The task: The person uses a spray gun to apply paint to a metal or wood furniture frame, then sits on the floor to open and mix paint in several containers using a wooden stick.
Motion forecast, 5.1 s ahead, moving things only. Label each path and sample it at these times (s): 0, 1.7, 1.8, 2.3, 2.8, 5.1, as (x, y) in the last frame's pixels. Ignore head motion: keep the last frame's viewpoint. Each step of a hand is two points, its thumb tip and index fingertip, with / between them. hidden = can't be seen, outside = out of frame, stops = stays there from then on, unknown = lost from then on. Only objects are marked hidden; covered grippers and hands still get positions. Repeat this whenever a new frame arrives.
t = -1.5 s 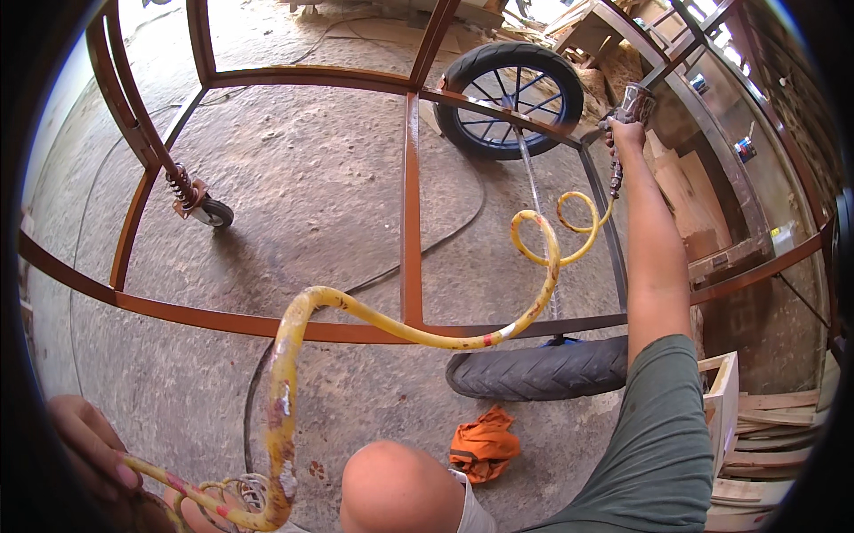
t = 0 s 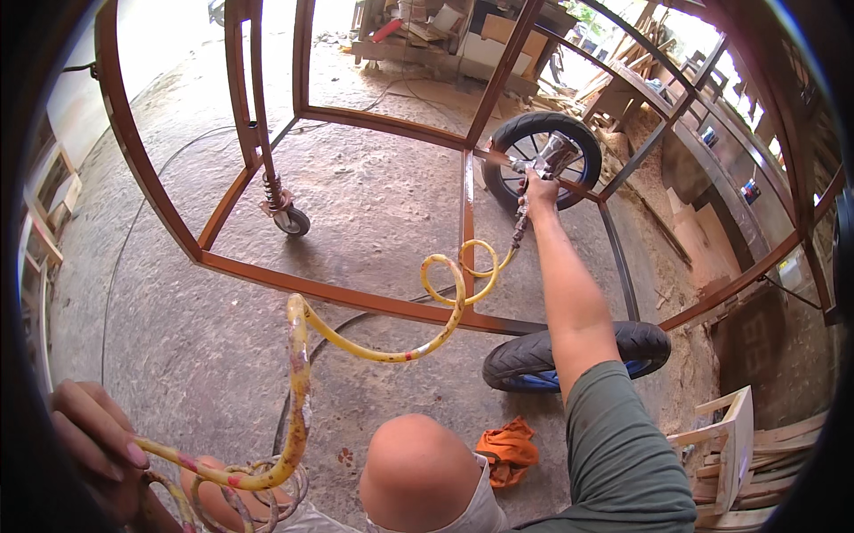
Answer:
paint spray gun with cup: (546, 169) (640, 182) (646, 178) (677, 146) (705, 122) (668, 224)
yellow coiled air hose: (394, 357) (483, 282) (483, 279) (489, 273) (509, 256) (487, 379)
right hand: (529, 167)/(526, 173) (623, 178)/(632, 182) (628, 175)/(637, 176) (660, 144)/(666, 153) (687, 117)/(694, 127) (651, 228)/(654, 233)

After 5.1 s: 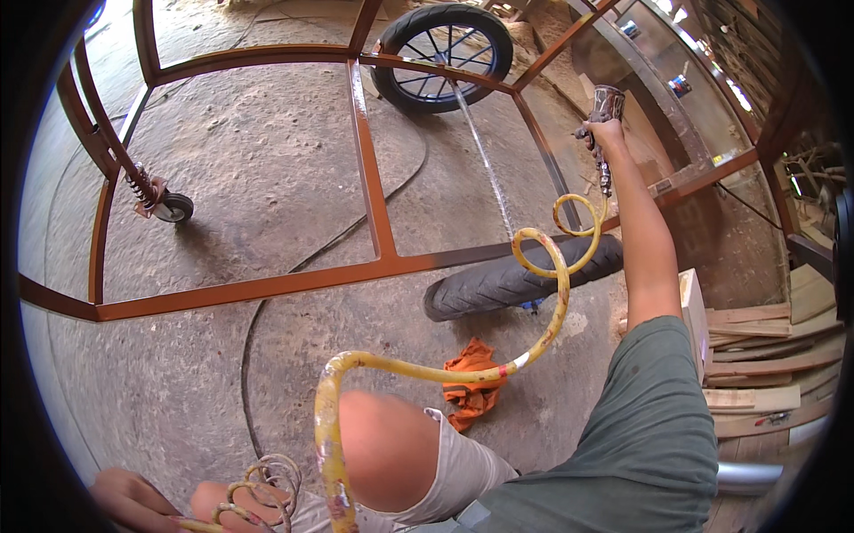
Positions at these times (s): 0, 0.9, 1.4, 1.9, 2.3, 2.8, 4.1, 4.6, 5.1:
paint spray gun with cup: (603, 119) (599, 145) (571, 89) (571, 79) (579, 92) (546, 69) (211, 375) (208, 312) (250, 302)
yellow coiled air hose: (447, 376) (440, 451) (435, 381) (429, 303) (442, 354) (457, 455) (338, 522) outside (361, 510)
right hand: (584, 123)/(587, 128) (584, 159)/(591, 168) (549, 96)/(553, 104) (548, 81)/(550, 90) (552, 99)/(554, 106) (522, 87)/(519, 89) (254, 436)/(244, 401) (237, 385)/(236, 354) (267, 369)/(271, 350)

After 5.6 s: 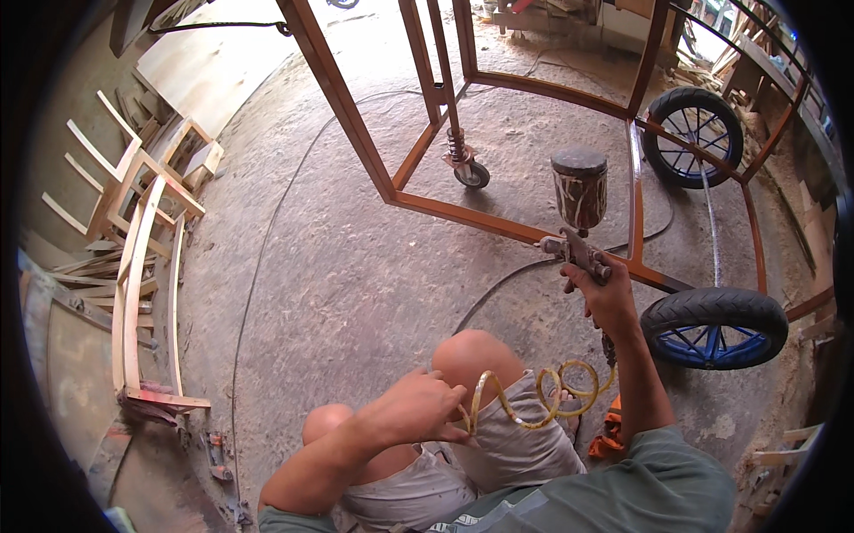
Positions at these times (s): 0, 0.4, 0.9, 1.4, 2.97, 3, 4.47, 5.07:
paint spray gun with cup: (580, 229) (582, 224) (562, 232) (558, 184) outside outside (68, 297) hidden
yellow coiled air hose: (527, 425) (530, 424) (525, 419) (527, 411) (439, 284) (439, 280) hidden hidden
left hand: (471, 439)/(451, 409) (481, 444)/(470, 396) (481, 439)/(466, 405) (495, 437)/(485, 422) (425, 303)/(425, 298) (421, 299)/(423, 296) unknown
right hand: (566, 270)/(569, 260) (570, 261)/(570, 256) (553, 277)/(554, 272) (551, 227)/(550, 227) (501, 16)/(509, 27) (502, 8)/(510, 19) unknown

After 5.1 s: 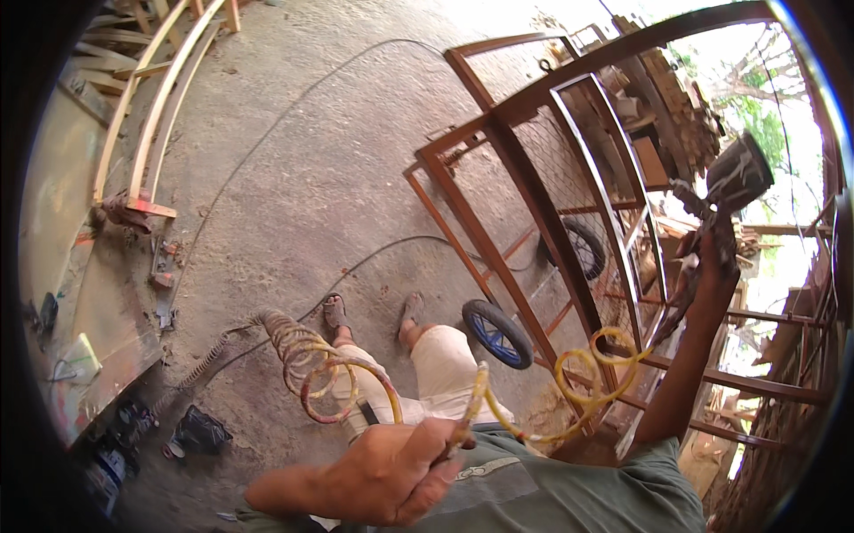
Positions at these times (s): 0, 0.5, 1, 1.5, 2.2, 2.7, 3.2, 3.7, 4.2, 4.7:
paint spray gun with cup: (718, 203) (694, 113) (622, 79) (576, 69) (562, 67) (588, 65) (602, 65) (599, 61) (586, 61) (568, 57)
yellow coiled air hose: (520, 436) (630, 249) (645, 217) (656, 189) (661, 175) (643, 158) (636, 140) (638, 135) (658, 152) (674, 163)
left hand: (457, 472)/(458, 434) (709, 268)/(681, 316) unknown
right hand: (708, 229)/(699, 228) (689, 105)/(688, 106) (611, 78)/(607, 85) (569, 86)/(564, 79) (560, 89)/(552, 79) (579, 75)/(577, 70) (593, 65)/(593, 63) (589, 62)/(590, 59) (579, 79)/(575, 70) (568, 77)/(558, 78)

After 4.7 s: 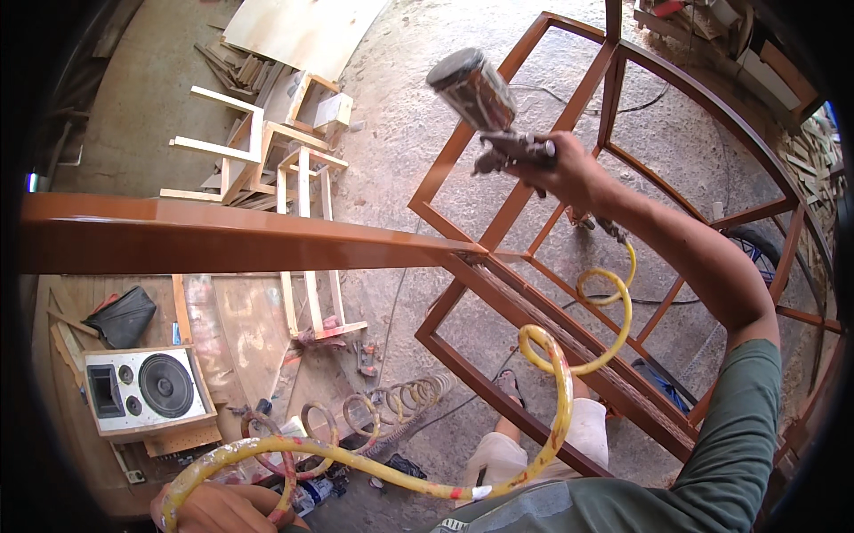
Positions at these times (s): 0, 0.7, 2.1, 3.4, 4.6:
paint spray gun with cup: (499, 127) (584, 14) hidden outside outside
yellow coiled air hose: (414, 484) (423, 413) (472, 497) outside (506, 531)
left hand: outside outside (375, 507)/(402, 490) outside (475, 508)/(476, 492)
right hand: (511, 169)/(514, 165) (565, 27)/(578, 34) unknown

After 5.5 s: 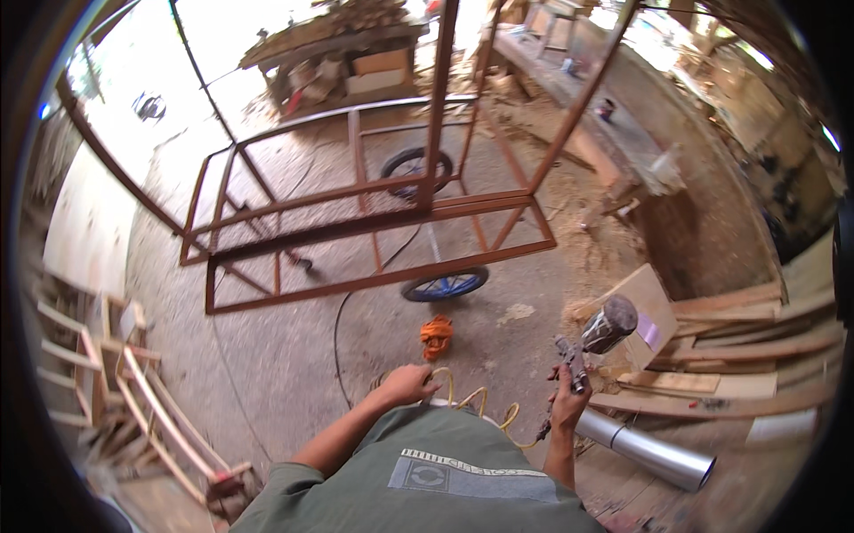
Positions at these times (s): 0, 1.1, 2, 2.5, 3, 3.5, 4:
paint spray gun with cup: (587, 348) (376, 184) (346, 184) (260, 198) (197, 214) (227, 214) (413, 254)
yellow coiled air hose: (470, 397) (360, 342) (341, 334) (304, 341) (280, 347) (289, 347) (354, 354)
left hand: (438, 388)/(424, 383) (313, 351)/(311, 354) (298, 351)/(296, 354) (276, 363)/(275, 368) (265, 374)/(266, 378) (268, 373)/(269, 377) (305, 357)/(303, 360)
right hand: (562, 367)/(560, 364) (363, 209)/(371, 215) (332, 211)/(345, 207) (253, 226)/(265, 218) (196, 239)/(202, 230) (225, 240)/(232, 231) (383, 285)/(396, 274)

